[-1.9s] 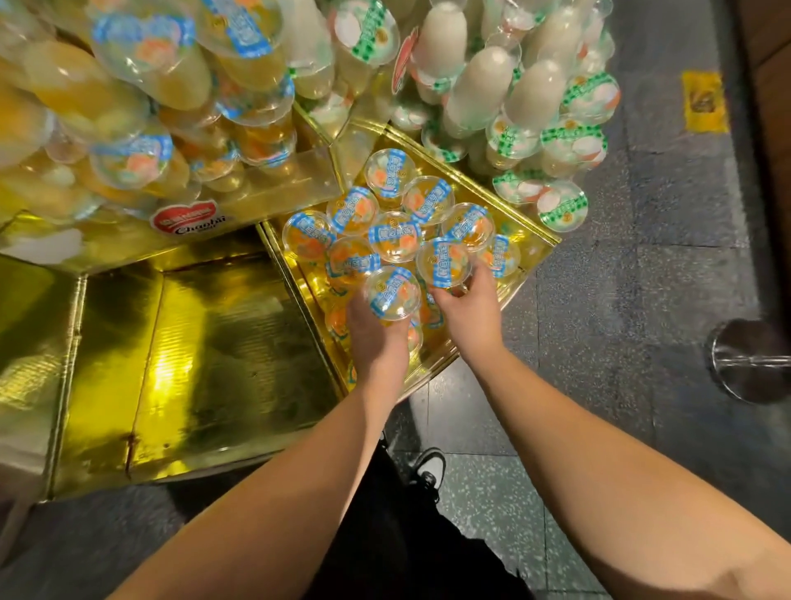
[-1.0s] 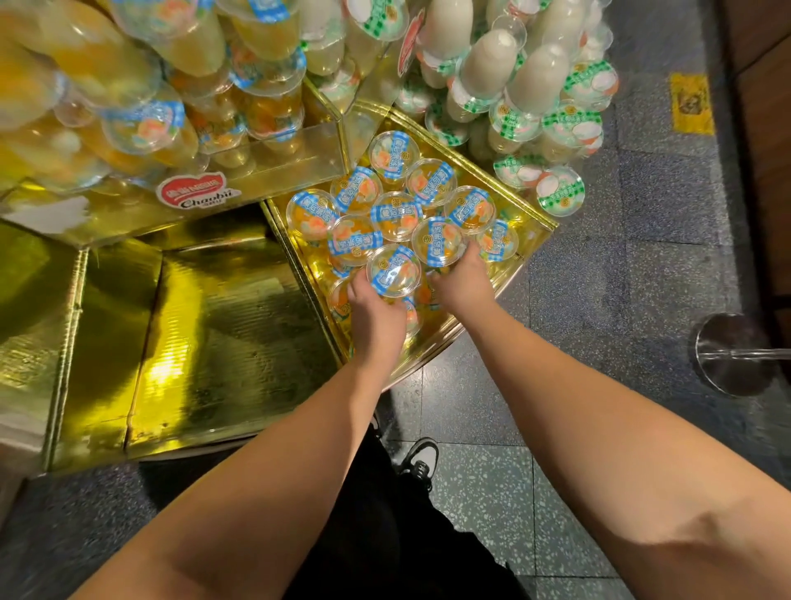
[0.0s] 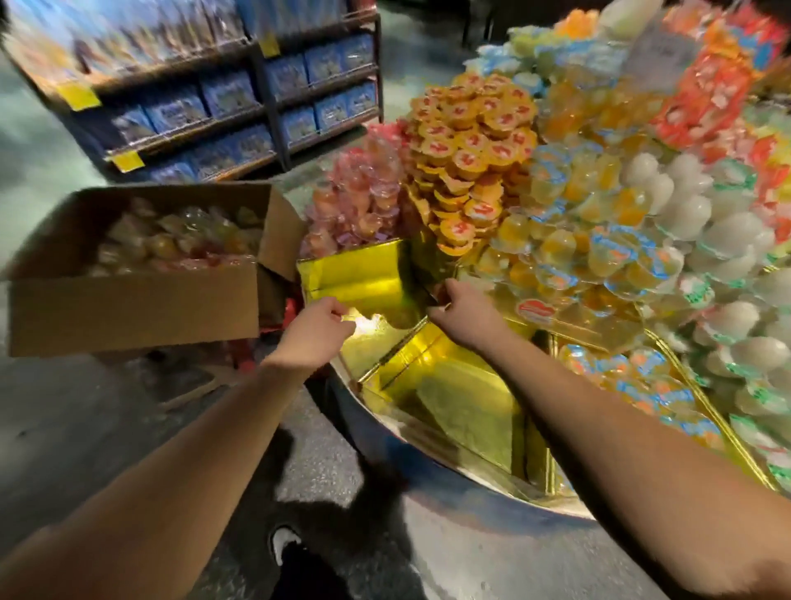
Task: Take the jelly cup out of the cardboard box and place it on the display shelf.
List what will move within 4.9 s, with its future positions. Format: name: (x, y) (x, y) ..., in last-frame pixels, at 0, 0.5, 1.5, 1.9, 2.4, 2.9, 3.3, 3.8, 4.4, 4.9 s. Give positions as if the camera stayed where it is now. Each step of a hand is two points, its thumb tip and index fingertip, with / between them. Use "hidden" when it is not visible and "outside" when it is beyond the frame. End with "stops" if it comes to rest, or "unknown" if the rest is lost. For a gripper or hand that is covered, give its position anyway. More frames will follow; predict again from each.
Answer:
orange jelly cup with blue-printed lid: hidden hidden (209, 217) (226, 226) (200, 206) (144, 221) (211, 261) (442, 394) (574, 416) (586, 412)
orange jelly cup with blue-printed lid: hidden hidden hidden hidden (235, 255) (197, 231) (278, 293) (531, 478) (646, 518) (594, 467)
left hand: (354, 322)/(348, 315) (131, 301)/(131, 299) (203, 224)/(198, 221) (228, 229)/(214, 219) (207, 206)/(192, 204) (148, 231)/(145, 214) (212, 286)/(213, 253) (439, 430)/(445, 367) (569, 440)/(571, 389) (580, 429)/(590, 396)
right hand: (429, 309)/(435, 296) (212, 294)/(219, 288) (236, 265)/(240, 269) (246, 271)/(251, 266) (231, 259)/(243, 246) (186, 242)/(203, 226) (254, 307)/(284, 290) (494, 491)/(534, 473) (615, 523)/(656, 518) (579, 478)/(604, 466)

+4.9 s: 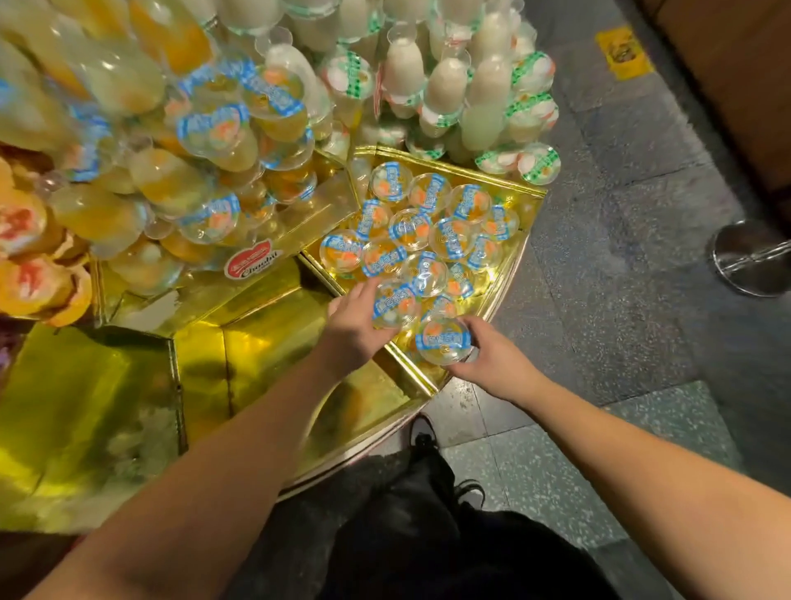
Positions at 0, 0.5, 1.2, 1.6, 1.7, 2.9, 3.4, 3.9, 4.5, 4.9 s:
orange jelly cup with blue-printed lid: (442, 339) (429, 342) (424, 337) (425, 337) (426, 338) hidden hidden hidden hidden hidden
left hand: (404, 324)/(383, 280) (397, 341)/(377, 290) (389, 322)/(377, 277) (396, 315)/(375, 282) (398, 314)/(374, 292) outside outside outside outside outside
right hand: (442, 366)/(447, 326) (433, 365)/(442, 321) (420, 363)/(438, 312) (423, 353)/(438, 312) (425, 353)/(438, 310) outside outside outside outside outside

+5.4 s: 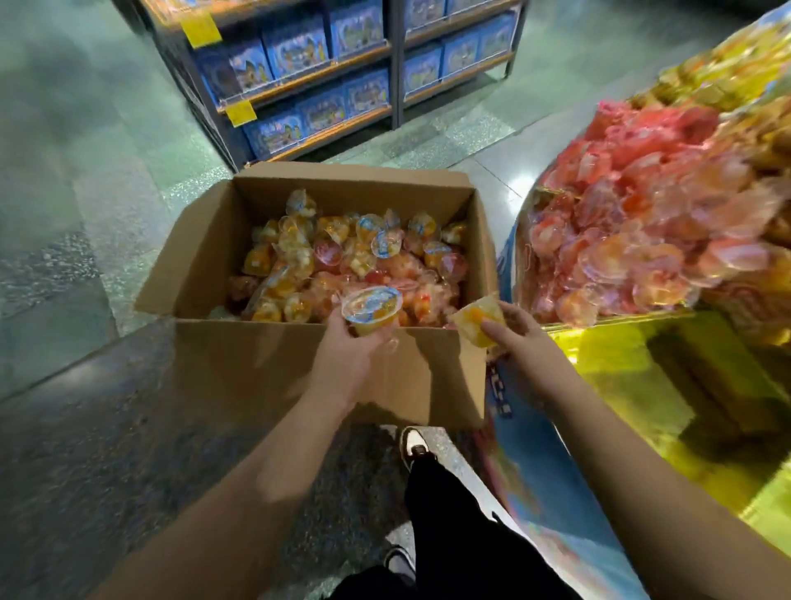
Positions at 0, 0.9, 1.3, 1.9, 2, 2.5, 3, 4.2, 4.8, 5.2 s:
orange jelly cup with blue-printed lid: (372, 309) outside outside outside outside outside outside outside outside outside
orange jelly cup with blue-printed lid: (478, 320) outside outside outside outside outside outside outside stops
left hand: (400, 320)/(370, 300) outside outside outside outside outside outside outside outside outside
right hand: (481, 323)/(486, 307) outside outside outside outside outside outside outside outside outside

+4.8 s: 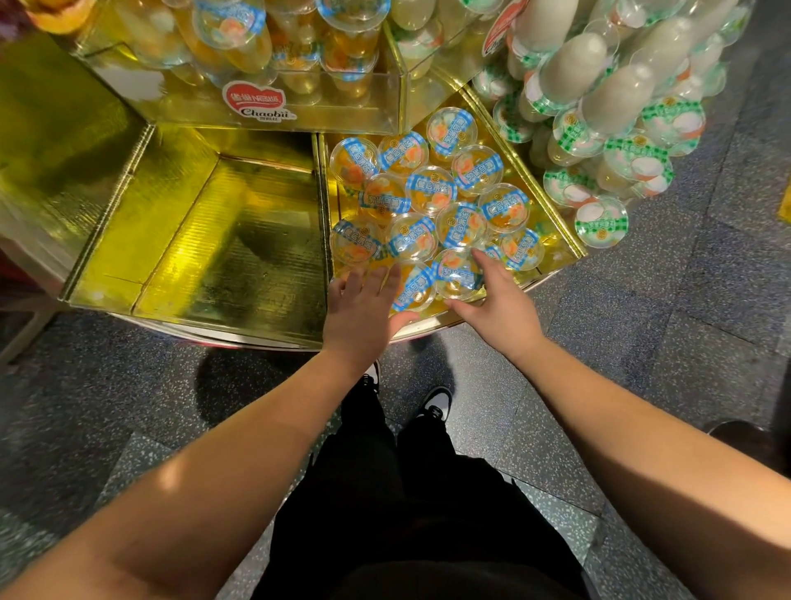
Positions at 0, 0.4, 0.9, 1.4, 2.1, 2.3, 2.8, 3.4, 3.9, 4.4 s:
left hand: (414, 313)/(388, 270) (410, 319)/(385, 269) (211, 256)/(211, 250) outside outside outside outside outside outside outside
right hand: (447, 299)/(474, 245) (438, 309)/(466, 244) (361, 189)/(360, 171) outside outside outside outside outside outside outside

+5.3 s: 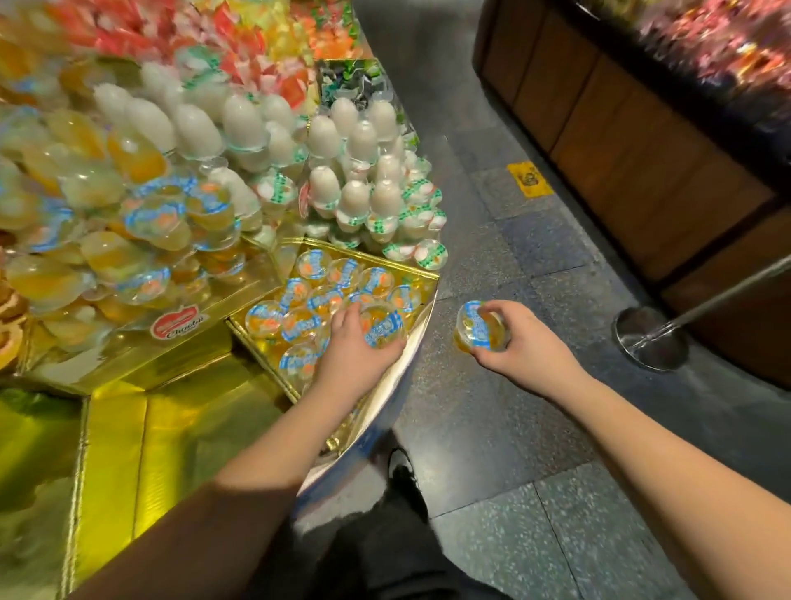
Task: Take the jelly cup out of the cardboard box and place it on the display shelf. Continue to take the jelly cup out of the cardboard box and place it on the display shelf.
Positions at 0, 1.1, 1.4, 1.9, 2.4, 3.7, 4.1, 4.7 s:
orange jelly cup with blue-printed lid: (382, 325) (405, 296) (400, 307) stops
orange jelly cup with blue-printed lid: (480, 327) (428, 270) (416, 277) (409, 283) stops
left hand: (406, 335)/(358, 294) (416, 299)/(381, 277) (410, 312)/(384, 298) (410, 318)/(386, 318) (399, 309)/(379, 303) outside outside outside
right hand: (472, 351)/(479, 310) (425, 287)/(426, 264) (415, 293)/(417, 271) (415, 300)/(414, 283) (422, 288)/(413, 273) outside outside outside

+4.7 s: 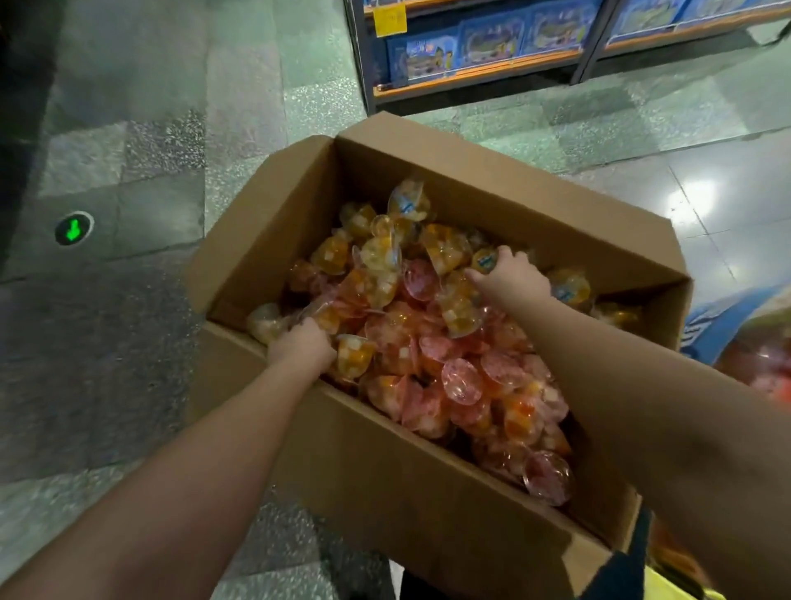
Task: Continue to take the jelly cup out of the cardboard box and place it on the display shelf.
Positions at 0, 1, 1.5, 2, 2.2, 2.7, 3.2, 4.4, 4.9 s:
orange jelly cup with blue-printed lid: (321, 322) outside hidden hidden hidden hidden hidden hidden hidden
orange jelly cup with blue-printed lid: (486, 261) outside hidden hidden hidden hidden hidden hidden hidden
left hand: (327, 345)/(309, 329) outside unknown
right hand: (466, 267)/(503, 248) outside unknown

